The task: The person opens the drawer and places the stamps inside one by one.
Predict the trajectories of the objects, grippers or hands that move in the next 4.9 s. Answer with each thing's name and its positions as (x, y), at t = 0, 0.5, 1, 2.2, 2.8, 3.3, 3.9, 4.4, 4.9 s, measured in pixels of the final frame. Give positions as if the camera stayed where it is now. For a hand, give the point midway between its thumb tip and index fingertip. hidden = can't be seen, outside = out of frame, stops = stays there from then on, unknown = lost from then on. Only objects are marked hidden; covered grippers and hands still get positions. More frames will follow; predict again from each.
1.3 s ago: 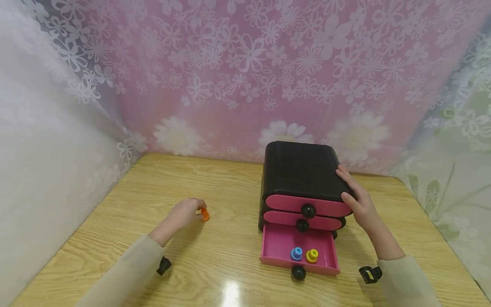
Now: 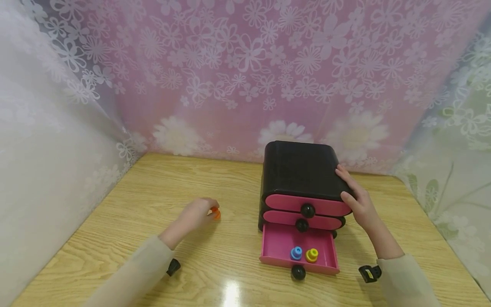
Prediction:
orange stamp: (216, 213) (239, 220) (264, 232) (280, 246) (279, 248) (279, 248) hidden hidden (278, 248)
left hand: (223, 212) (245, 219) (270, 230) (283, 246) (282, 247) (282, 248) (289, 248) (306, 276) (306, 291)

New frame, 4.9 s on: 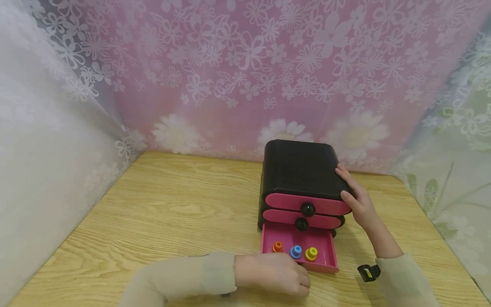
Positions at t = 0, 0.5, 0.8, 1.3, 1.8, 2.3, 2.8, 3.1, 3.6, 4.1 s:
orange stamp: (278, 247) (278, 247) (278, 247) (278, 243) (278, 235) (278, 228) hidden hidden hidden hidden
pink drawer with black knob: (298, 250) (299, 250) (299, 250) (300, 247) (299, 243) (299, 239) (299, 236) (298, 234) (299, 233) hidden
left hand: (305, 290) (305, 287) (305, 282) (304, 276) (304, 265) (302, 254) (302, 249) stops

